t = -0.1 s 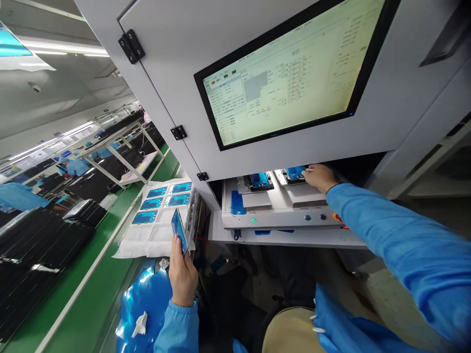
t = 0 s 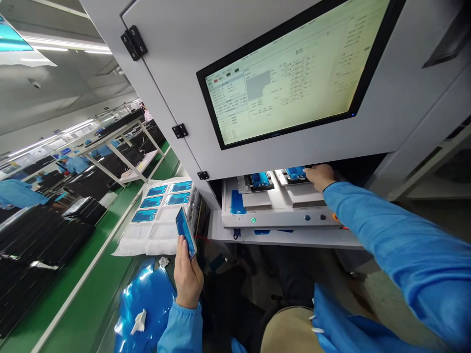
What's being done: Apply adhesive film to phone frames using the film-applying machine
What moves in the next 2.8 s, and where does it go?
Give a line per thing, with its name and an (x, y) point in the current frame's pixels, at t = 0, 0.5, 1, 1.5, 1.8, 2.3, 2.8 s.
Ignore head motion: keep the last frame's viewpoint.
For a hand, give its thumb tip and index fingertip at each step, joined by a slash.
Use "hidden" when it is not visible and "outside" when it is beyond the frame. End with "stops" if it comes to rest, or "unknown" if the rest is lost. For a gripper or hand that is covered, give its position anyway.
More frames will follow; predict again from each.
phone frame with blue film: (185, 232) (248, 223) (279, 200) (307, 165) (306, 163) (306, 164) (303, 167)
phone frame with blue film: hidden (299, 172) (341, 176) (346, 174) (351, 173) (353, 176) (294, 219)
left hand: (192, 256)/(186, 242) (246, 243)/(248, 226) (274, 218)/(279, 205) (296, 179)/(301, 171) (297, 172)/(295, 165) (307, 186)/(298, 177) (292, 228)/(282, 221)

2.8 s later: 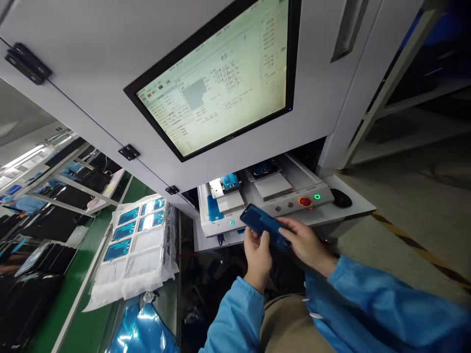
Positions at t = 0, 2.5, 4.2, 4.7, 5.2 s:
phone frame with blue film: (263, 226) (202, 341) outside stops
left hand: (266, 233)/(257, 224) (242, 329)/(225, 301) (122, 277)/(118, 279) (137, 248)/(133, 251) (130, 247)/(126, 247)
right hand: (278, 229)/(274, 221) (211, 301)/(215, 304) (247, 234)/(248, 232) (243, 234)/(244, 234) (240, 232)/(240, 233)

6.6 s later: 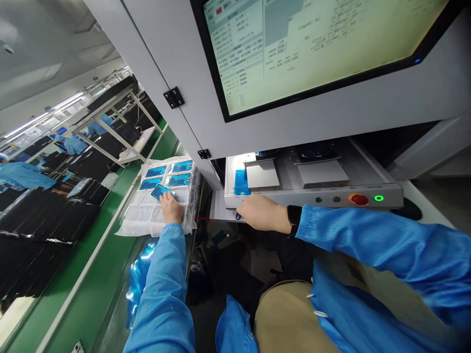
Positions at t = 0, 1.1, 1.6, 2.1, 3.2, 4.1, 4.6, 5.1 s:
phone frame with blue film: (163, 193) (164, 202) (157, 199) (161, 196) (163, 191) (266, 158) (269, 161) (269, 161)
phone frame with blue film: hidden (266, 163) (263, 161) (265, 158) hidden (259, 205) (260, 207) (233, 233)
left hand: (172, 202)/(168, 193) (173, 209)/(172, 199) (169, 203)/(169, 195) (168, 203)/(168, 194) (175, 200)/(169, 192) (271, 166)/(270, 157) (272, 175)/(271, 170) (230, 241)/(216, 235)

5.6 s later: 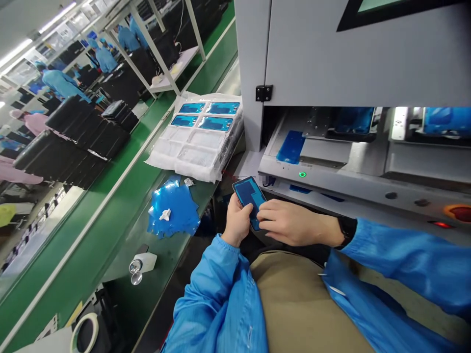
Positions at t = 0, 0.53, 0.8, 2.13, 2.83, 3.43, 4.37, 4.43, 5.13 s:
phone frame with blue film: (251, 201) (256, 205) (260, 205) (282, 217) (278, 212) (254, 213) (271, 208) (270, 209) (261, 214)
left hand: (255, 206)/(248, 192) (259, 208)/(252, 192) (264, 209)/(256, 194) (282, 218)/(277, 196) (277, 213)/(271, 194) (256, 210)/(249, 198) (272, 205)/(265, 193) (271, 205)/(265, 193) (263, 212)/(258, 201)
right hand: (266, 230)/(266, 232) (275, 239)/(272, 241) (276, 245)/(281, 248) (394, 213)/(466, 204) (409, 217)/outside (374, 209)/(407, 194) (327, 209)/(323, 202) (323, 208)/(319, 202) (304, 210)/(298, 209)

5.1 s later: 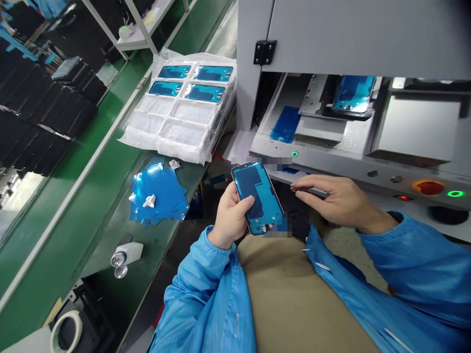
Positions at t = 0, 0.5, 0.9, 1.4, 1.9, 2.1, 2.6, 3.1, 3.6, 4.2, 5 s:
phone frame with blue film: (258, 198) (262, 201) (248, 205) (176, 234) (165, 243) (164, 244) (183, 224) (188, 224) (193, 219) (210, 223) (231, 231)
crumpled white wipe: (149, 201) (149, 201) (149, 201) (149, 201) (154, 210) (153, 209) (175, 214) (192, 234) (212, 212) (217, 239) (201, 212)
left hand: (261, 196)/(253, 184) (262, 198)/(253, 184) (248, 205)/(239, 192) (176, 234)/(169, 223) (163, 243)/(157, 234) (162, 245)/(157, 236) (181, 224)/(176, 213) (186, 223)/(182, 215) (190, 219)/(188, 210) (209, 221)/(208, 210) (229, 233)/(227, 215)
right hand: (298, 192)/(292, 190) (296, 197)/(288, 200) (295, 196)/(287, 194) (216, 194)/(214, 192) (160, 208)/(159, 210) (159, 205)/(162, 207) (185, 208)/(181, 212) (208, 225)/(200, 233) (222, 213)/(223, 213) (222, 232)/(222, 237) (208, 206)/(213, 209)

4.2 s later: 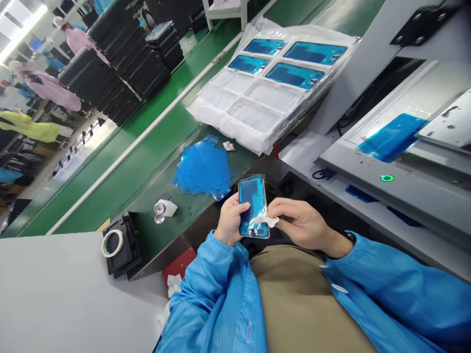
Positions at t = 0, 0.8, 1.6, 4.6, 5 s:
phone frame with blue film: (253, 207) (274, 223) (275, 210) outside (459, 191)
crumpled white wipe: (268, 221) (260, 189) (276, 178) outside outside
left hand: (254, 204)/(254, 195) (271, 224)/(274, 206) (273, 217)/(273, 202) outside outside/(438, 182)
right hand: (268, 218)/(266, 223) (264, 188)/(266, 193) (279, 182)/(283, 187) outside outside

